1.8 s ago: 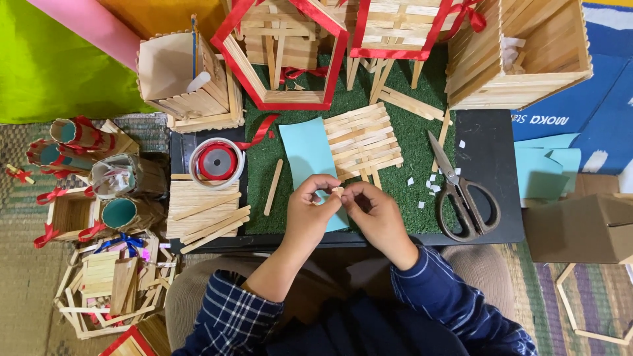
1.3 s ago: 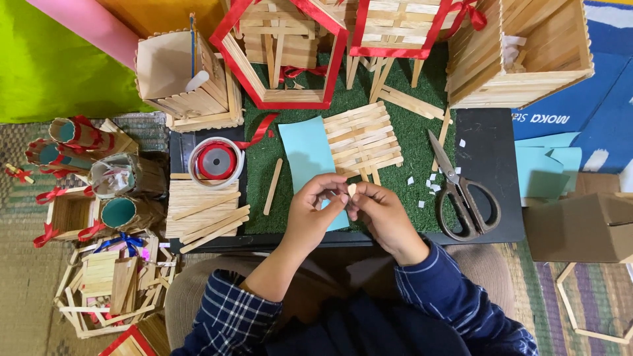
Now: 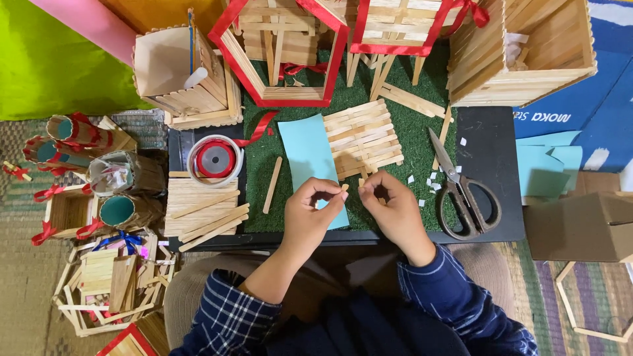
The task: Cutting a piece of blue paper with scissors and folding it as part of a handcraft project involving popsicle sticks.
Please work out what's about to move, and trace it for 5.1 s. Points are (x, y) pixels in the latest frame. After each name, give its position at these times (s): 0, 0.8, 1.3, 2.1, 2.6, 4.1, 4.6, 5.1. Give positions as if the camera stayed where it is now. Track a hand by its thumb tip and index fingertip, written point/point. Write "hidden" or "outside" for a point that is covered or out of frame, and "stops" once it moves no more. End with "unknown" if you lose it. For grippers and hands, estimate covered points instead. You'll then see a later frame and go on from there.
small popsicle stick piece: (344, 188) (341, 180) (346, 188) (348, 193) (337, 193) (345, 201) (346, 200) (340, 191)
left hand: (347, 194)/(343, 190) (349, 191)/(345, 176) (345, 196)/(343, 186) (344, 197)/(346, 191) (334, 193)/(336, 192) (339, 203)/(343, 202) (341, 202)/(344, 202) (338, 197)/(344, 195)
right hand: (362, 191)/(363, 195) (381, 189)/(381, 189) (354, 200)/(351, 198) (352, 204)/(353, 204) (356, 193)/(348, 192) (352, 206)/(347, 208) (349, 204)/(349, 205) (344, 195)/(343, 193)

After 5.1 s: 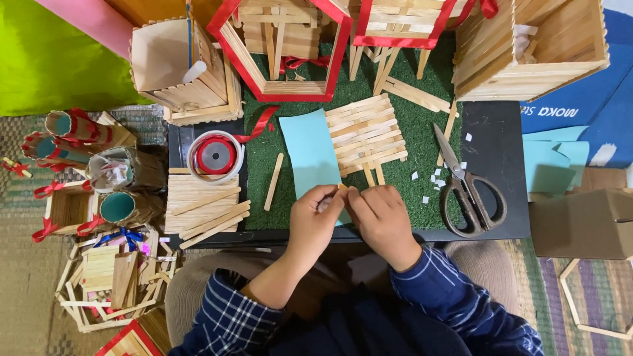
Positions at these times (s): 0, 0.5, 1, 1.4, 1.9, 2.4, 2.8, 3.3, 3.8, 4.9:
grey-handled metal scissors: (461, 178) (461, 178) (461, 178) (461, 178) (461, 178) (461, 178) (465, 175) (480, 181) (402, 185) (365, 214)
small popsicle stick piece: (342, 188) (336, 184) (350, 200) (351, 200) (351, 202) (347, 197) (341, 192) (332, 191) (331, 149) (335, 178)
left hand: (341, 195)/(347, 193) (332, 191)/(340, 194) (349, 203)/(350, 205) (349, 200)/(350, 203) (350, 204)/(351, 207) (347, 203)/(347, 204) (340, 201)/(337, 203) (333, 200)/(331, 204) (339, 159)/(339, 163) (335, 187)/(336, 187)
right hand: (347, 193)/(346, 191) (342, 195)/(340, 191) (355, 196)/(352, 198) (354, 195)/(353, 200) (353, 197)/(354, 203) (361, 191)/(354, 182) (458, 197)/(487, 187) (480, 204)/(500, 190) (390, 214)/(381, 204) (390, 270)/(346, 222)

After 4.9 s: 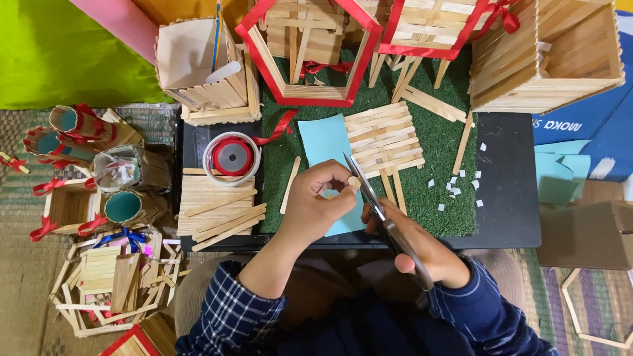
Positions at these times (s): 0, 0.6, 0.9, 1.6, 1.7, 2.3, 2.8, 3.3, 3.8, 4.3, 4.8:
grey-handled metal scissors: (386, 220) (384, 221) (384, 224) (377, 229) (377, 229) (372, 230) (369, 231) (367, 233) (361, 235) (360, 239) (403, 193)
small popsicle stick piece: (354, 183) (352, 187) (350, 189) (342, 196) (341, 196) (339, 198) (338, 200) (334, 202) (328, 208) (323, 209) (361, 208)
left hand: (354, 192)/(356, 192) (348, 195)/(350, 197) (345, 198)/(344, 202) (335, 206)/(334, 208) (334, 205)/(334, 210) (332, 208)/(332, 211) (333, 208)/(331, 208) (328, 214)/(326, 211) (320, 219)/(323, 213) (312, 219)/(316, 216) (357, 217)/(353, 217)
right hand: (413, 274)/(361, 227) (413, 274)/(369, 234) (413, 280)/(373, 238) (408, 284)/(371, 242) (409, 285)/(372, 243) (402, 284)/(359, 240) (399, 278)/(355, 233) (397, 278)/(359, 241) (396, 282)/(358, 244) (394, 285)/(365, 254) (380, 215)/(379, 212)

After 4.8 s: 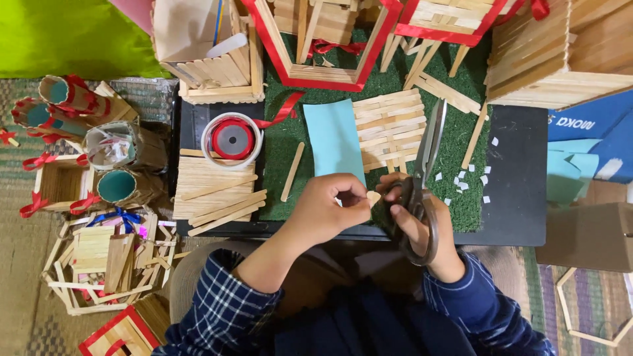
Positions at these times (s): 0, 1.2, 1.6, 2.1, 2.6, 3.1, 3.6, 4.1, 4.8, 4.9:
grey-handled metal scissors: (419, 184) (418, 190) (411, 195) (416, 191) (411, 202) (372, 250) (395, 246) (378, 219) stops
small popsicle stick piece: (373, 198) (384, 209) (383, 218) (387, 216) (383, 214) (373, 210) (364, 209) (330, 177) (343, 182) (346, 182)
left hand: (368, 207)/(364, 207) (379, 215)/(375, 218) (382, 225)/(376, 226) (385, 221)/(381, 219) (379, 219)/(377, 221) (368, 210)/(377, 216) (368, 198)/(370, 195) (326, 173)/(329, 176) (340, 184)/(341, 184) (341, 183)/(342, 185)
right hand: (392, 205)/(390, 202) (390, 208)/(387, 210) (386, 215)/(382, 215) (390, 209)/(390, 215) (386, 214)/(387, 214) (379, 226)/(387, 219) (381, 220)/(389, 210) (402, 275)/(358, 230) (408, 273)/(350, 221) (409, 274)/(353, 225)

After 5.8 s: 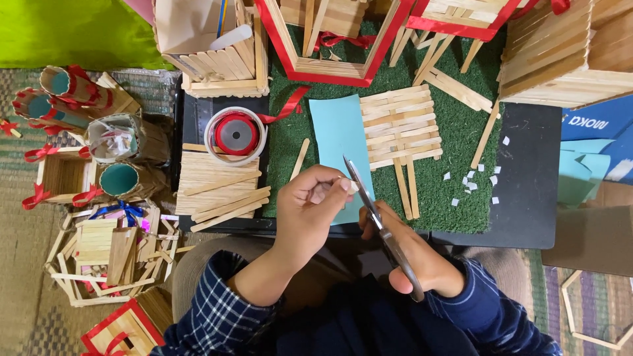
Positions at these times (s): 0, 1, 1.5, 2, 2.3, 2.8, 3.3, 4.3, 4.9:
grey-handled metal scissors: (381, 227) (412, 199) (406, 202) (416, 200) (413, 205) (405, 204) (408, 198) (386, 223) (381, 224)
small popsicle stick piece: (352, 187) (357, 197) (381, 216) (386, 207) (386, 210) (379, 207) (385, 220) (324, 170) (351, 183)
left hand: (348, 190)/(348, 186) (353, 193)/(355, 197) (375, 214)/(382, 214) (378, 213)/(383, 208) (382, 214)/(384, 209) (377, 213)/(374, 211) (382, 220)/(381, 217) (325, 183)/(323, 184) (354, 194)/(354, 195)
right hand: (413, 287)/(356, 227) (397, 240)/(380, 223) (380, 222)/(382, 226) (384, 219)/(387, 223) (384, 214)/(386, 221) (384, 215)/(388, 209) (387, 214)/(388, 216) (394, 276)/(377, 233) (398, 277)/(360, 230)

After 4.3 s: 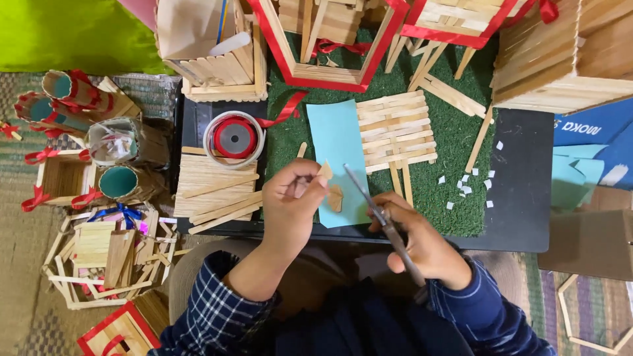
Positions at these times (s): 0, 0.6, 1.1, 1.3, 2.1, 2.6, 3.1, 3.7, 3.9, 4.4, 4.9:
small popsicle stick piece: (324, 172) (350, 185) (351, 186) (351, 186) (354, 187) (355, 189) stops
left hand: (325, 185)/(324, 185) (353, 196)/(353, 197) (351, 195)/(354, 194) (352, 195)/(354, 195) (351, 194)/(354, 194) (351, 197)/(353, 196) (352, 197)/(354, 198) (353, 202)/(354, 197) stops
right hand: (393, 276)/(376, 234) (397, 277)/(360, 231) (394, 274)/(359, 231) (392, 276)/(359, 230) (398, 278)/(354, 229) (390, 280)/(361, 236) (389, 282)/(360, 239) (387, 274)/(355, 219) (387, 274)/(357, 225) (391, 270)/(352, 212) (385, 272)/(356, 222)

